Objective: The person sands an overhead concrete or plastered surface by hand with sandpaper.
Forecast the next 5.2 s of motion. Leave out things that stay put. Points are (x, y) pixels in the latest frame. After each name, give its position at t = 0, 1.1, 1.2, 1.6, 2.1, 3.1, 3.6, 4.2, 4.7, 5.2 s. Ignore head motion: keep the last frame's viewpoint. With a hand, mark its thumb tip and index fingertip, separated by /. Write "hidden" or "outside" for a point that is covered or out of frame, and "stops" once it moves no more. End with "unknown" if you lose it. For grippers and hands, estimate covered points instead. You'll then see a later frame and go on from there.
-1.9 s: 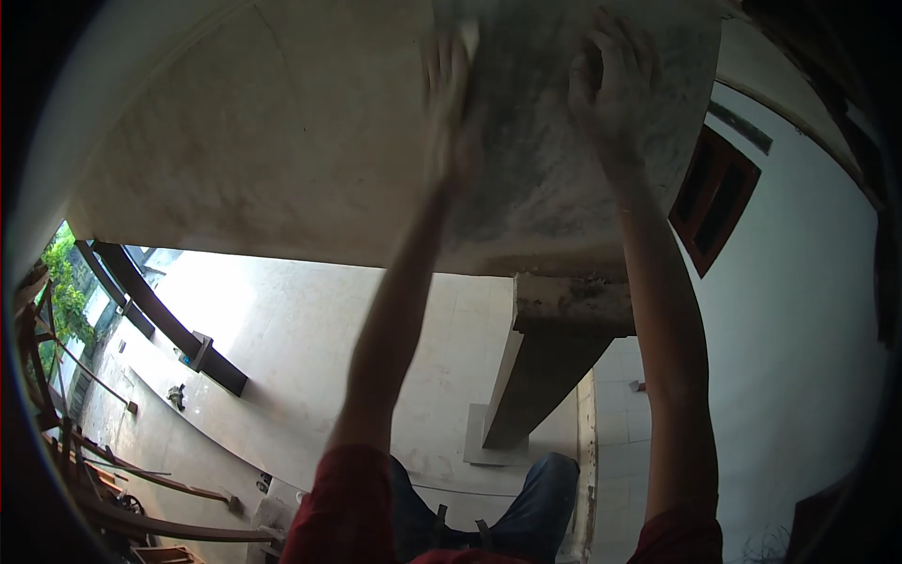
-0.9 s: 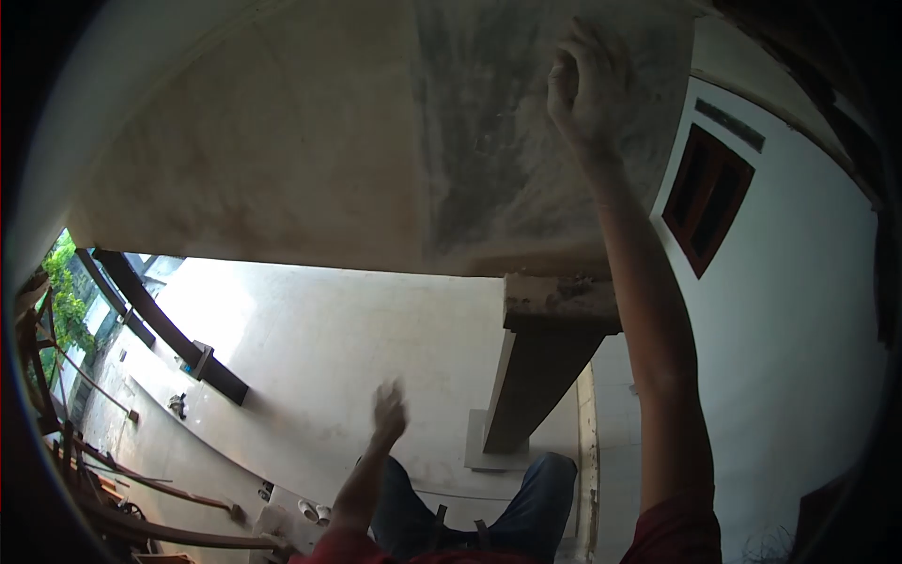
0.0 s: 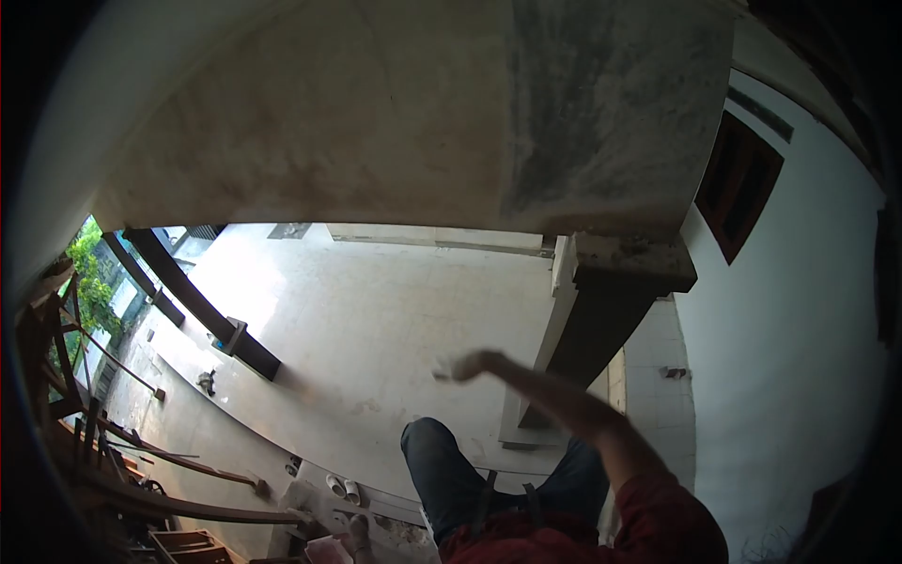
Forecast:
reddish-brown sandpaper sheet: hidden hidden hidden hidden (521, 403) (522, 391) (579, 4) (554, 27) outside (536, 10)
left hand: (350, 508)/(356, 514) (308, 443)/(309, 444) (310, 440)/(311, 441) (313, 434)/(314, 432) (509, 422)/(515, 395) (514, 414)/(522, 406) (409, 72)/(371, 51) (419, 84)/(386, 59) (417, 85)/(384, 62) (413, 97)/(385, 71)
right hand: (431, 380)/(436, 364) (607, 121)/(593, 87) (708, 143)/(709, 119) (725, 323)/(723, 321) (568, 410)/(563, 385) (532, 381)/(517, 379) (538, 7)/outside (510, 55)/(514, 17) (497, 16)/outside (493, 20)/outside

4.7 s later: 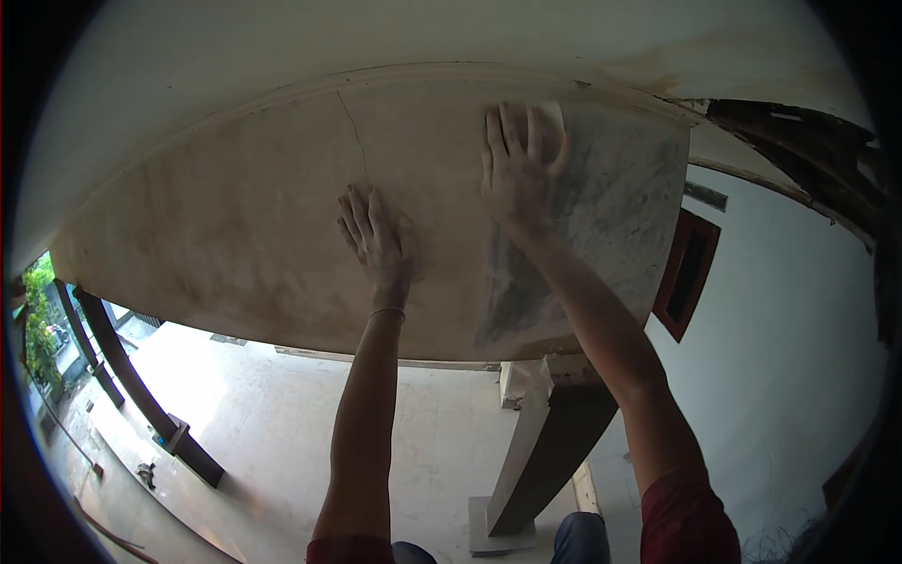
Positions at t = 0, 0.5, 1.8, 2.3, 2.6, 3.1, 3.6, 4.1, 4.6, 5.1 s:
reddish-brown sandpaper sheet: (528, 133) (524, 144) (566, 172) (561, 202) (528, 126) (520, 137) (519, 146) (519, 156) (516, 184) (513, 262)
right hand: (487, 149)/(493, 113) (483, 154)/(494, 121) (523, 178)/(533, 143) (521, 215)/(529, 180) (480, 136)/(493, 100) (477, 129)/(495, 96) (475, 126)/(497, 89) (477, 158)/(486, 126) (473, 180)/(483, 146) (473, 270)/(481, 237)

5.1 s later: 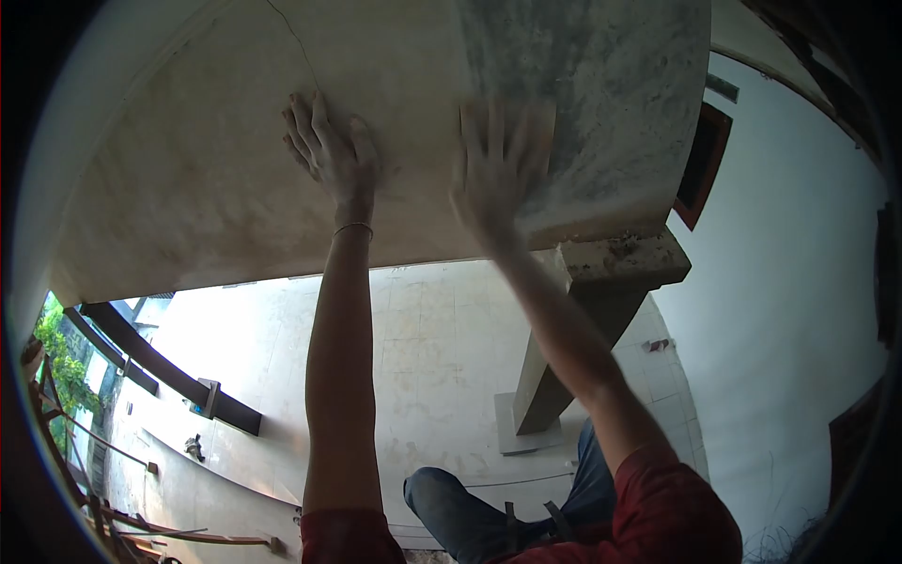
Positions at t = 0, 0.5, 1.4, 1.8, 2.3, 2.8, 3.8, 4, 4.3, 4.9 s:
reddish-brown sandpaper sheet: (510, 137) (524, 186) outside (498, 356) (599, 448) (590, 461) (409, 476) (369, 484) (360, 514) (449, 497)
left hand: (355, 115)/(316, 91) (358, 116)/(320, 93) (359, 117)/(319, 92) (357, 113)/(318, 88) (447, 362)/(429, 354) (474, 471)/(467, 456) (412, 477)/(409, 464) (368, 481)/(360, 466) (352, 507)/(344, 497) (458, 494)/(443, 479)
right hand: (461, 151)/(465, 110) (482, 193)/(487, 157) outside (476, 362)/(475, 338) (609, 448)/(591, 445) (615, 443)/(592, 445) (630, 482)/(621, 478) (675, 443)/(669, 430) (737, 246)/(725, 227) (629, 64)/(631, 17)

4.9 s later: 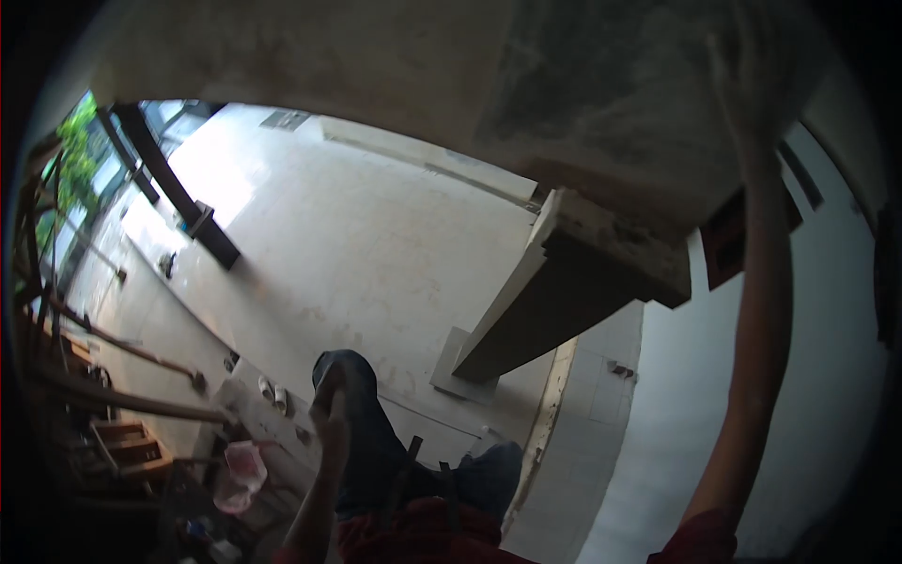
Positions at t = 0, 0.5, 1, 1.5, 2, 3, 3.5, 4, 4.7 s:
reddish-brown sandpaper sheet: (328, 388) (444, 265) (452, 171) (456, 162) (423, 159) (442, 176) (413, 158) (438, 171) (428, 163)
left hand: (338, 389)/(333, 366) (457, 267)/(437, 236) (486, 161)/(445, 140) (488, 142)/(447, 132) (443, 135)/(404, 128) (470, 162)/(440, 145) (441, 133)/(404, 127) (462, 152)/(430, 136) (442, 141)/(410, 134)
right hand: (719, 40)/outside (702, 19)/outside outside outside outside outside outside outside outside

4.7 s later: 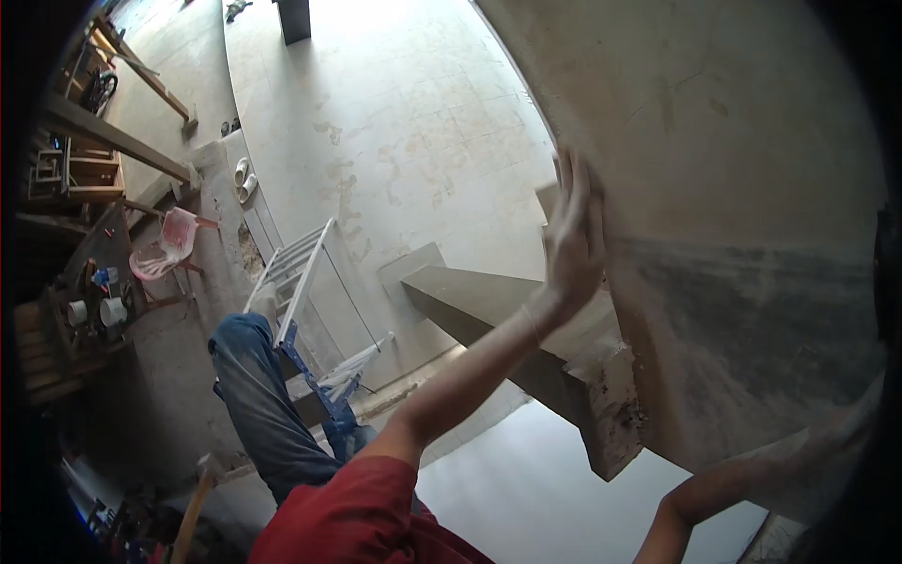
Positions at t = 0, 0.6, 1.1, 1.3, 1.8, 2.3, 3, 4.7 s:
reddish-brown sandpaper sheet: (555, 204) (551, 237) (537, 179) (555, 233) (519, 149) (546, 195) (521, 108) (480, 283)
left hand: (592, 199)/(569, 151) (614, 250)/(581, 192) (602, 158)/(555, 115) (613, 236)/(581, 180) (602, 177)/(562, 127) (608, 193)/(576, 135) (612, 225)/(591, 173) (502, 294)/(492, 254)

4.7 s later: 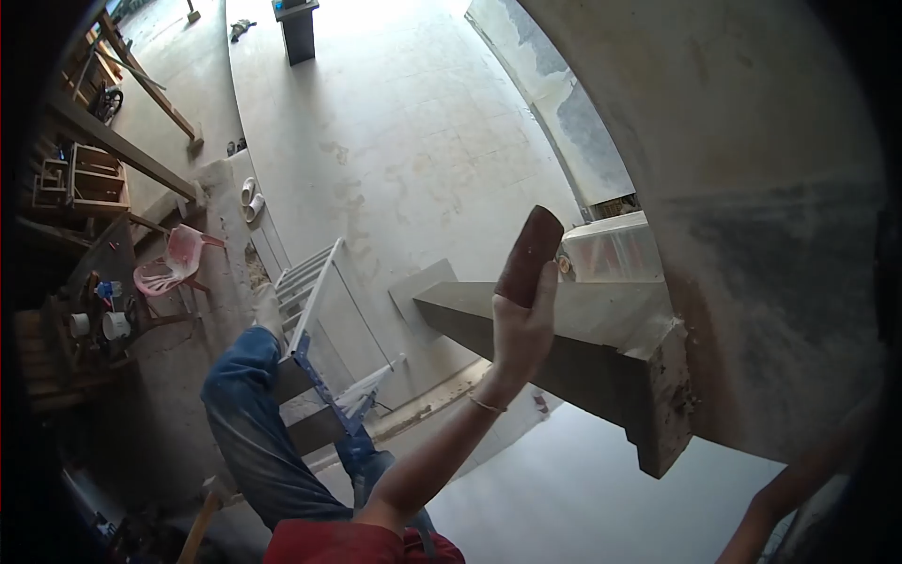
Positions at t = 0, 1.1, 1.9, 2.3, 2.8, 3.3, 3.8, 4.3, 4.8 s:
reddish-brown sandpaper sheet: (530, 257) (627, 234) (620, 198) (615, 203) (611, 134) (622, 213) (609, 156) (601, 133) (601, 154)
left hand: (555, 265)/(540, 225) (595, 208)/(604, 201) (621, 185)/(625, 193) (631, 176)/(623, 189) (618, 113)/(616, 117) (626, 180)/(617, 179) (608, 135)/(616, 139) (614, 118)/(602, 114) (601, 118)/(588, 124)

